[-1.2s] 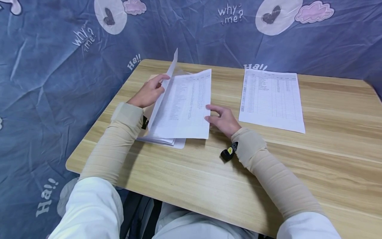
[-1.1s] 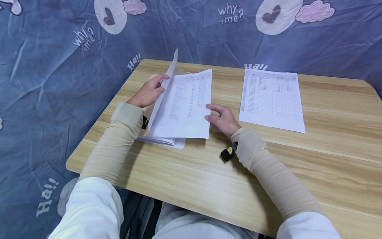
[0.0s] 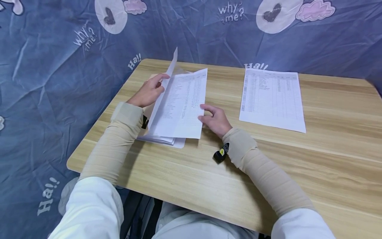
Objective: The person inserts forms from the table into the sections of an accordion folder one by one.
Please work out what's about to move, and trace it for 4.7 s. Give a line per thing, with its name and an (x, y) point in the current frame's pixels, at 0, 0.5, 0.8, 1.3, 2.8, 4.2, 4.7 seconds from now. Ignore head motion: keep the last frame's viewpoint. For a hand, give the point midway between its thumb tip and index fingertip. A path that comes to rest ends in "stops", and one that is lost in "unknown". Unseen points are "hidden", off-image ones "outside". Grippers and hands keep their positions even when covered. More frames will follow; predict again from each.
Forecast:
white printed form: (177, 105) (174, 105) (173, 105) stops
right hand: (202, 111) (196, 111) (194, 111) (190, 111) (182, 110) (177, 109) (191, 108)

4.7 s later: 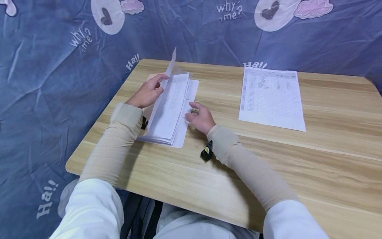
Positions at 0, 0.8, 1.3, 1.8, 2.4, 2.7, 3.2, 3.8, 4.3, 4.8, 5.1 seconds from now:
white printed form: (272, 98) (272, 98) (272, 98) (272, 97) (273, 97) (273, 97) (272, 96) (271, 97) (261, 97) (255, 96) (254, 95)
right hand: (190, 109) (233, 104) (266, 101) (294, 98) (305, 104) (307, 105) (307, 105) (301, 106) (288, 102) stops

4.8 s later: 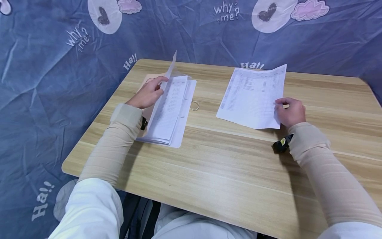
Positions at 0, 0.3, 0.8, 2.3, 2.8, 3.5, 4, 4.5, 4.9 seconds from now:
white printed form: (252, 97) (251, 96) (248, 92) (220, 97) (213, 98) (202, 100) (195, 101) (190, 100) (184, 101)
right hand: (283, 102) (283, 101) (281, 98) (255, 99) (246, 101) (234, 102) (228, 103) (220, 105) (212, 106)

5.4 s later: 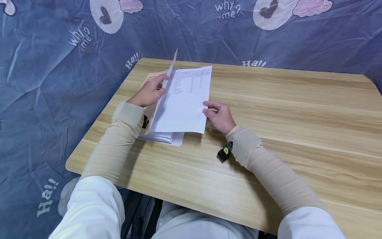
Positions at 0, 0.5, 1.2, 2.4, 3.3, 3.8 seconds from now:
white printed form: (181, 100) (178, 100) (176, 99) (172, 100) (171, 99) (171, 109)
left hand: (170, 81) (173, 82) (175, 84) (176, 86) (178, 85) (181, 88)
right hand: (206, 106) (202, 107) (196, 106) (181, 106) (174, 105) (175, 106)

